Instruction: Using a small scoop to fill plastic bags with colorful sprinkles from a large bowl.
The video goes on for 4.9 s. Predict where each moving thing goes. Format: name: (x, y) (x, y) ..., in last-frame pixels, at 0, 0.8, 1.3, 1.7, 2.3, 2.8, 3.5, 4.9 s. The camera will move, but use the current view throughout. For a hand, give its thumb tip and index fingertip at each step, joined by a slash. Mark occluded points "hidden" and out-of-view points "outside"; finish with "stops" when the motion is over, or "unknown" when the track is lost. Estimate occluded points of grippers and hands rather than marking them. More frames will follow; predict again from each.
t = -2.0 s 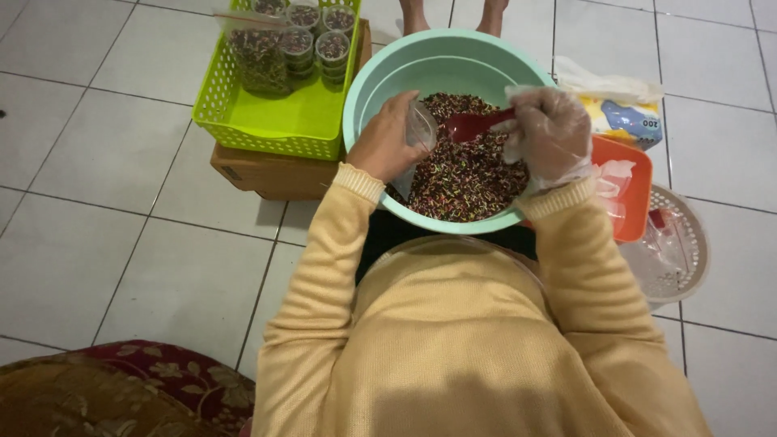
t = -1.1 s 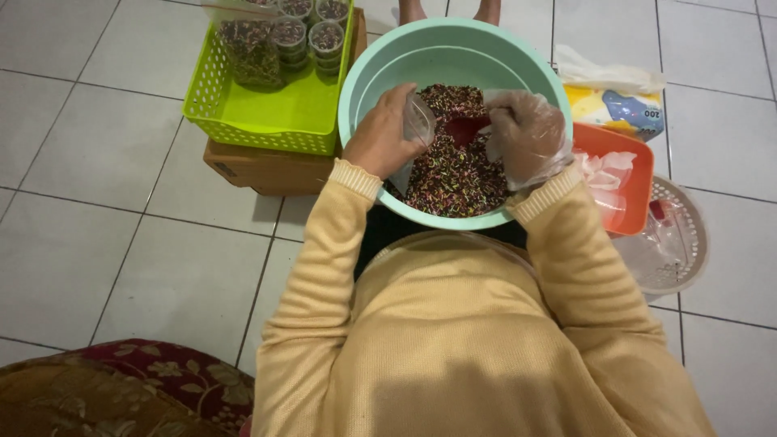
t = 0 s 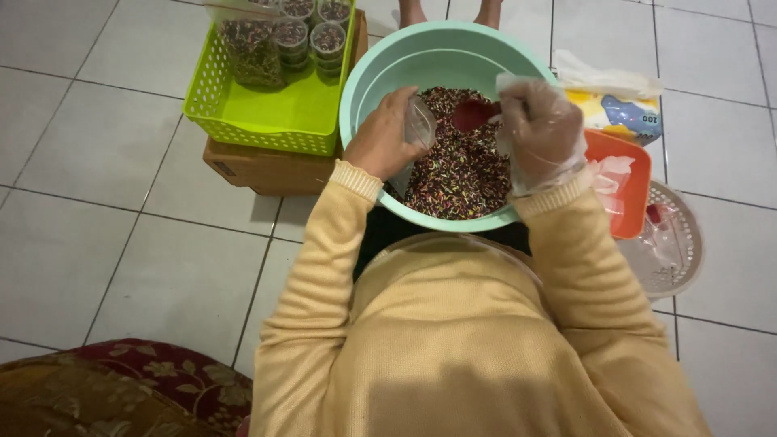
dark red plastic scoop: (476, 114) (468, 129) (450, 108) (469, 127) (468, 125) (464, 95) (464, 130) (460, 132)
right hand: (514, 88)/(501, 96) (491, 112)/(482, 120) (488, 101)/(477, 93) (496, 102)/(486, 116) (501, 96)/(488, 110) (510, 90)/(493, 90) (493, 100)/(484, 116) (484, 116)/(476, 117)

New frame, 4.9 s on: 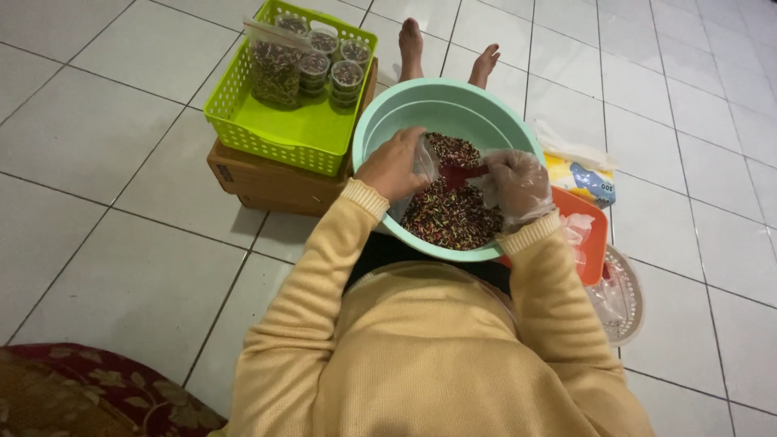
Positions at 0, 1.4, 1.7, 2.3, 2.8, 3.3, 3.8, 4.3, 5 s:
dark red plastic scoop: (461, 174) (461, 172) (474, 155) (463, 165) (466, 178) (477, 147) (468, 167) (467, 175) (472, 145)
right hand: (484, 163)/(476, 162) (493, 156)/(486, 152) (513, 146)/(503, 143) (485, 168)/(475, 161) (500, 159)/(495, 157) (521, 139)/(508, 143) (491, 160)/(485, 153) (492, 165)/(484, 159) (507, 144)/(494, 148)

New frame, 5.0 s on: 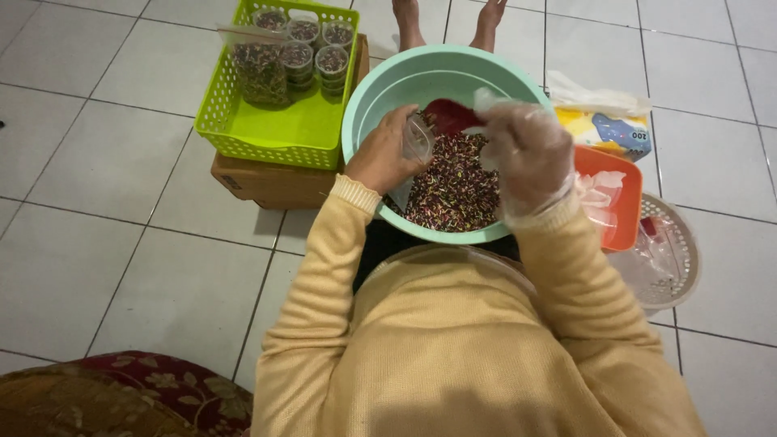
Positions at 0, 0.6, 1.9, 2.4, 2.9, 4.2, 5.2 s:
dark red plastic scoop: (455, 117) (460, 149) (446, 125) (460, 151) (458, 150) (456, 153) (460, 131)
right hand: (494, 109)/(480, 115) (476, 137)/(462, 135) (492, 122)/(476, 118) (484, 138)/(473, 137) (487, 130)/(477, 129) (475, 139)/(467, 134) (494, 115)/(484, 116)

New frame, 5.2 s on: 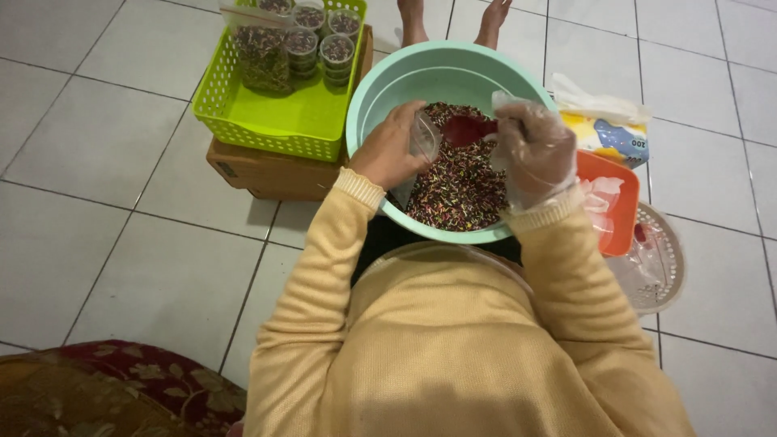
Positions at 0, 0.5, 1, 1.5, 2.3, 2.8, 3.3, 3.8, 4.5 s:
dark red plastic scoop: (470, 129) (462, 147) (461, 146) (458, 118) (459, 150) (464, 143) (459, 111) (460, 149) (469, 132)
right hand: (505, 114)/(495, 115) (478, 133)/(472, 128) (498, 126)/(487, 123) (506, 113)/(486, 117) (493, 138)/(479, 143) (494, 132)/(482, 127) (513, 112)/(497, 111) (481, 138)/(467, 136) (516, 121)/(504, 121)

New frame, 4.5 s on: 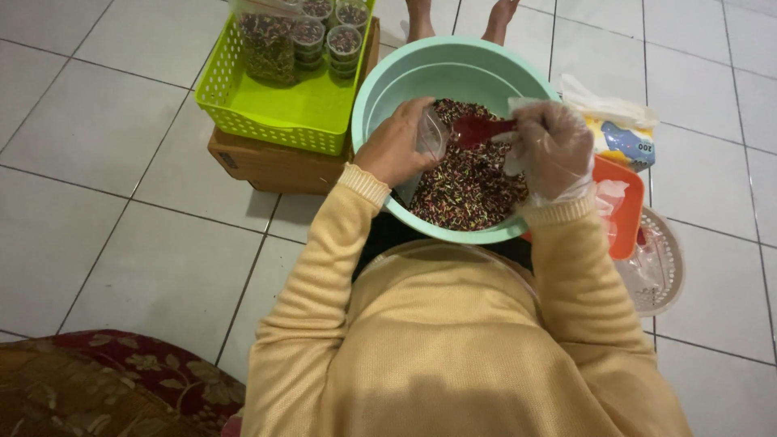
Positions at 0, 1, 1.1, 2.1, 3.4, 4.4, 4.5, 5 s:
dark red plastic scoop: (478, 130) (468, 147) (470, 147) (472, 147) (472, 153) (478, 131) (475, 138) (471, 144)
right hand: (526, 120)/(515, 120) (497, 136)/(480, 128) (492, 133)/(482, 129) (510, 133)/(498, 130) (489, 135)/(482, 133) (512, 119)/(497, 123) (500, 124)/(490, 125) (490, 134)/(482, 130)

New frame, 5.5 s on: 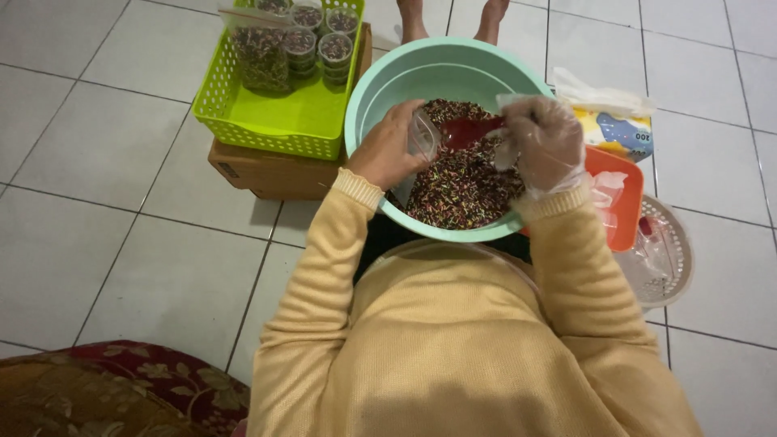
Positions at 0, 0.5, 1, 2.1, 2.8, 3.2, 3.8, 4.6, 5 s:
dark red plastic scoop: (469, 130) (468, 124) (461, 147) (467, 112) (462, 147) (472, 127) (463, 137) (463, 148) (472, 123)
right hand: (510, 115)/(500, 112) (504, 107)/(490, 110) (480, 130)/(475, 129) (517, 101)/(503, 106) (485, 124)/(476, 123) (520, 108)/(512, 106) (492, 121)/(472, 120) (503, 126)/(492, 122) (519, 107)/(511, 100)

